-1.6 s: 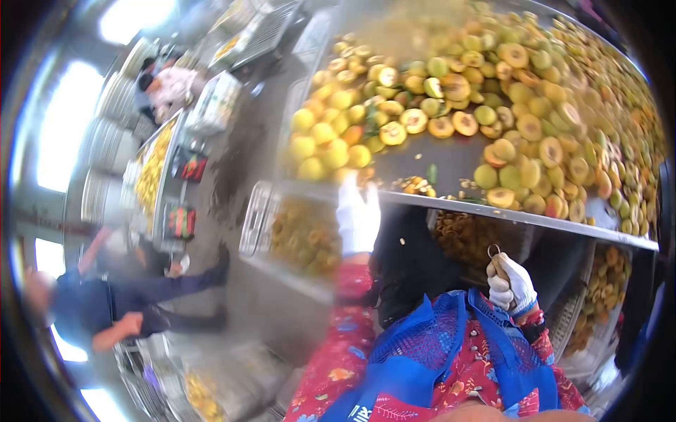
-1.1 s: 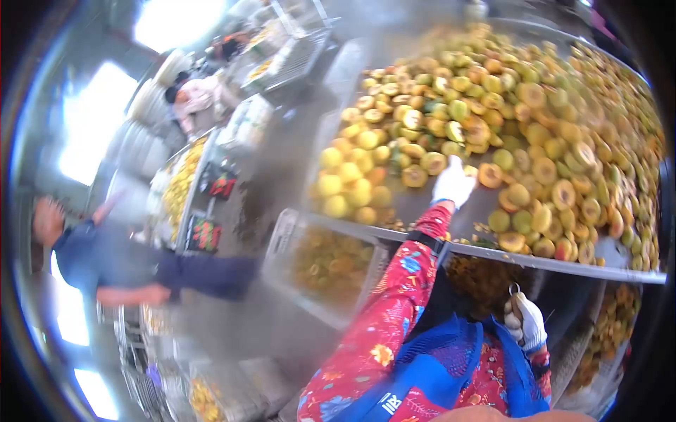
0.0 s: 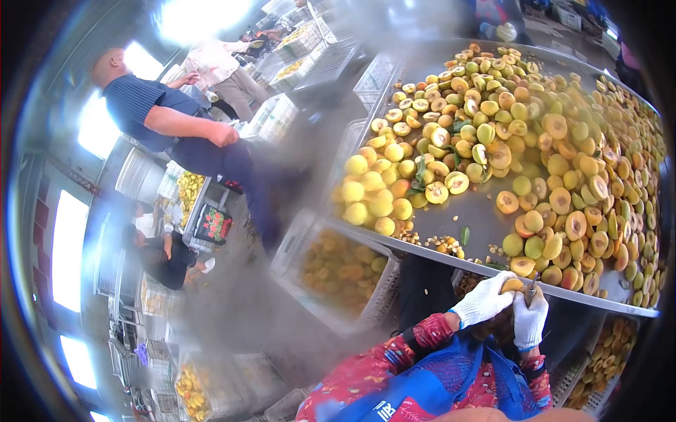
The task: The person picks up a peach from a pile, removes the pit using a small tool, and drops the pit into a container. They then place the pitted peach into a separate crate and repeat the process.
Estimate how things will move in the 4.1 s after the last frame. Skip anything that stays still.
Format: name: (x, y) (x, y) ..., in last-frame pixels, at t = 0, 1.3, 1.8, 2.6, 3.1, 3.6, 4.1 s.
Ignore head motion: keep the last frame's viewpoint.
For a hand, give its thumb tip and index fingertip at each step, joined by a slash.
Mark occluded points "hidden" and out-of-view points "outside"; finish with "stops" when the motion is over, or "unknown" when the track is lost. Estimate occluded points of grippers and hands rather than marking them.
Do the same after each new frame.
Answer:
metal loop pitting tool: (531, 290) (512, 304) (513, 316) (523, 302) (507, 315) (528, 302) (514, 291)
yellow-orange peach half: (513, 285) (518, 291) (519, 301) (502, 295) hidden hidden hidden
orange peach half: (507, 202) (507, 202) (507, 202) (507, 202) (507, 202) (505, 222) (508, 284)
left hand: (510, 293)/(513, 277) (511, 281)/(512, 286) (515, 290)/(520, 296) (490, 276)/(503, 282) (473, 227)/(461, 218) (508, 221)/(504, 210) (502, 259)/(511, 269)
right hand: (520, 295)/(521, 291) (511, 310)/(504, 328) (518, 313)/(511, 327) (531, 297)/(518, 287) (513, 312)/(506, 321) (529, 310)/(519, 319) (512, 304)/(516, 306)

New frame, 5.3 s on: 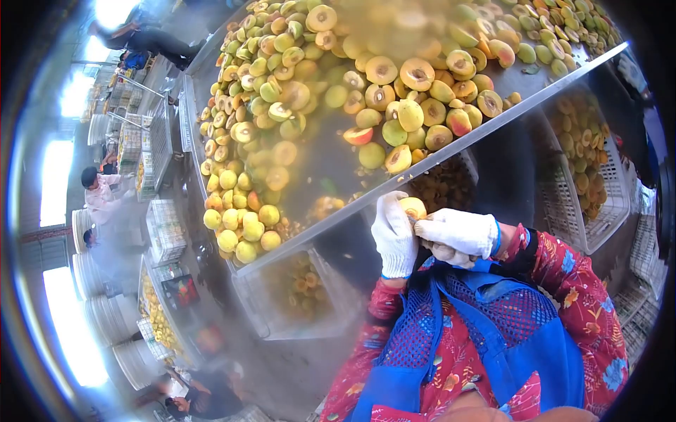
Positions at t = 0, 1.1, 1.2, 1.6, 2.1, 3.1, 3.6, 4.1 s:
metal loop pitting tool: (416, 223) (413, 211) (421, 213) (414, 203) (394, 204) (404, 205) (413, 206) (419, 209)
red-skinned peach half: (358, 136) (362, 135) (370, 133) (342, 170) (360, 194) (394, 192) (402, 192) (378, 213)
left hand: (392, 199)/(404, 198) (353, 125)/(340, 136) (373, 124)/(354, 123) (345, 160)/(345, 156) (333, 186)/(351, 172) (380, 189)/(381, 174) (375, 184)/(399, 171) (382, 213)/(366, 195)
right hand: (420, 226)/(432, 250) (425, 208)/(412, 225) (433, 210)/(420, 226) (422, 205)/(425, 225) (397, 217)/(408, 212) (404, 212)/(413, 236) (421, 194)/(422, 219) (426, 222)/(433, 230)

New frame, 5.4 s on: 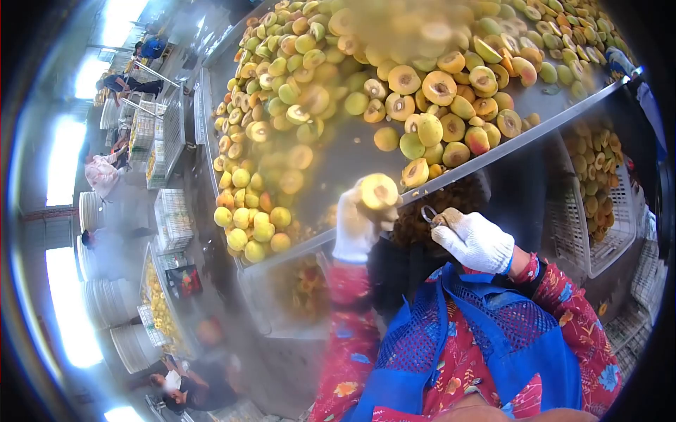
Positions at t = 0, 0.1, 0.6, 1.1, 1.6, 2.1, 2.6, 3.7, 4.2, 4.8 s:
metal loop pitting tool: (431, 215) (421, 218) (419, 227) (427, 232) (430, 233) (434, 241) (442, 222) (433, 219) (435, 224) (435, 230)
yellow-green peach half: (378, 192) (388, 202) (413, 220) (425, 222) (427, 224) (431, 227) hidden hidden hidden hidden
yellow peach half: (415, 173) (415, 173) (415, 173) (415, 173) (415, 173) (415, 173) (415, 173) (425, 215) (425, 222) (426, 224)
left hand: (361, 184)/(380, 174) (369, 192)/(389, 181) (387, 206)/(413, 204) (403, 208)/(421, 212) (412, 213)/(419, 213) (406, 216)/(431, 213) (314, 264)/(304, 267) (405, 198)/(421, 195) (416, 210)/(422, 202) (402, 210)/(414, 205)
right hand: (437, 233)/(444, 231) (427, 236)/(438, 229) (422, 244)/(438, 238) (429, 246)/(435, 247) (434, 246)/(443, 246) (442, 235)/(448, 259) (449, 225)/(453, 247) (436, 234)/(448, 232) (438, 239)/(444, 240) (438, 247)/(442, 237)

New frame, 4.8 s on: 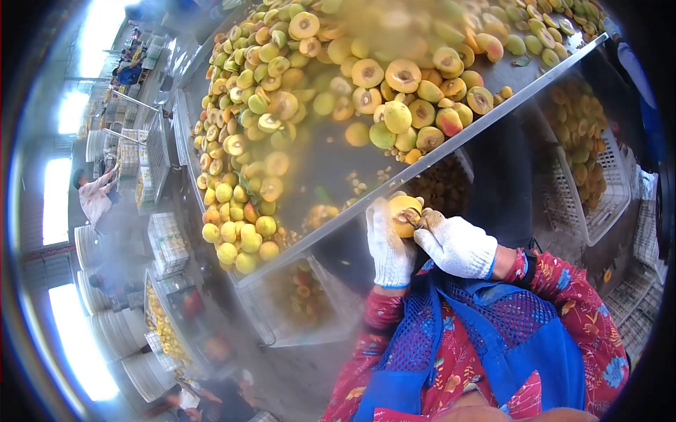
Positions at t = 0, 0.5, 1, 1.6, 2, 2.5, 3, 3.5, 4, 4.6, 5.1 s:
metal loop pitting tool: (414, 218) (418, 215) (423, 223) (417, 213) (428, 211) (414, 200) (410, 215) (416, 213) (418, 210) (419, 222) (438, 263)
yellow peach half: (405, 214) (410, 213) (417, 210) hidden hidden hidden hidden hidden hidden hidden hidden
yellow-orange peach half: (357, 134) (357, 134) (357, 134) (357, 134) (375, 159) (401, 198) (410, 203) (408, 208) (410, 209) (415, 213) (434, 242)
left hand: (377, 202)/(390, 196) (392, 204)/(403, 192) (401, 198)/(413, 196) (312, 258)/(299, 260) (363, 147)/(355, 125) (382, 174)/(406, 177) (384, 181)/(412, 191) (379, 191)/(399, 187) (388, 196)/(404, 182) (397, 206)/(413, 193) (416, 239)/(436, 224)
right hand: (418, 235)/(423, 225) (421, 221)/(427, 241) (431, 218)/(437, 244) (425, 216)/(432, 237) (435, 220)/(444, 236) (419, 213)/(434, 209) (417, 230)/(422, 249) (420, 227)/(427, 222) (420, 226)/(421, 242) (423, 228)/(434, 253) (446, 252)/(451, 277)

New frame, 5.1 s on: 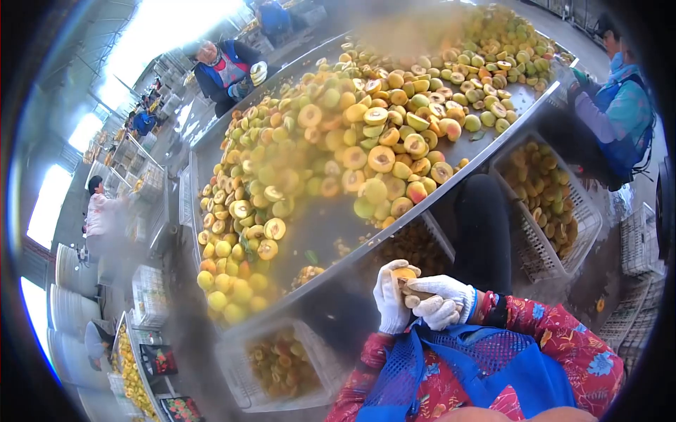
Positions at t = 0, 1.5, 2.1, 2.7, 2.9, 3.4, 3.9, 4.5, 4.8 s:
metal loop pitting tool: (408, 289) (396, 270) (398, 276) (402, 286) (403, 286) (409, 260) (416, 258) (400, 267) (394, 276)
green peach half: (364, 207) (381, 267) (393, 275) (399, 280) (401, 279) hidden hidden hidden hidden
large yellow peach half: (374, 191) (374, 191) (374, 191) (374, 191) (374, 191) (374, 191) (379, 221) (384, 264) (388, 273)
left hand: (387, 271)/(405, 263) (357, 259)/(371, 253) (379, 268)/(388, 257) (387, 272)/(396, 270) (387, 269)/(398, 266) (317, 297)/(305, 296) (377, 198)/(382, 182) (358, 256)/(375, 247) (371, 266)/(376, 263)
right hand: (414, 282)/(420, 299) (400, 281)/(402, 270) (400, 280)/(412, 299) (407, 284)/(416, 301) (408, 280)/(415, 297) (417, 257)/(419, 276) (423, 259)/(426, 279) (403, 278)/(409, 279) (397, 286)/(402, 285)

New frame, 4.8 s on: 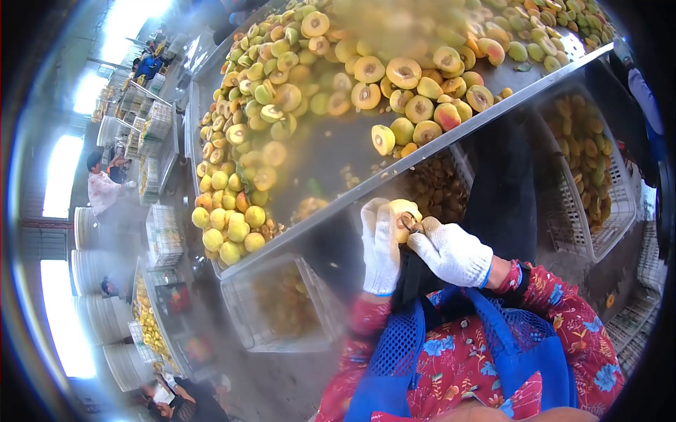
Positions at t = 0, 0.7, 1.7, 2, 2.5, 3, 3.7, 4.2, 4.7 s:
metal loop pitting tool: (411, 224) (417, 235) (429, 198) (409, 210) (411, 224) (416, 230) (430, 234) (420, 218) (431, 213)
yellow peach half: (382, 139) (382, 139) (377, 152) (395, 203) (407, 217) (415, 220) (426, 222) (352, 243) hidden
left hand: (382, 208)/(390, 203) (397, 219)/(410, 206) (380, 156)/(367, 148) (376, 189)/(393, 183) (389, 213)/(398, 206) (400, 214)/(404, 207) (409, 215)/(421, 208) (339, 236)/(341, 236) (400, 132)/(387, 119)
right hand: (413, 240)/(420, 237) (424, 228)/(430, 253) (435, 207)/(437, 230) (413, 226)/(423, 226) (413, 241)/(416, 258) (418, 243)/(421, 260) (438, 227)/(445, 250) (429, 218)/(436, 244) (437, 217)/(445, 239)

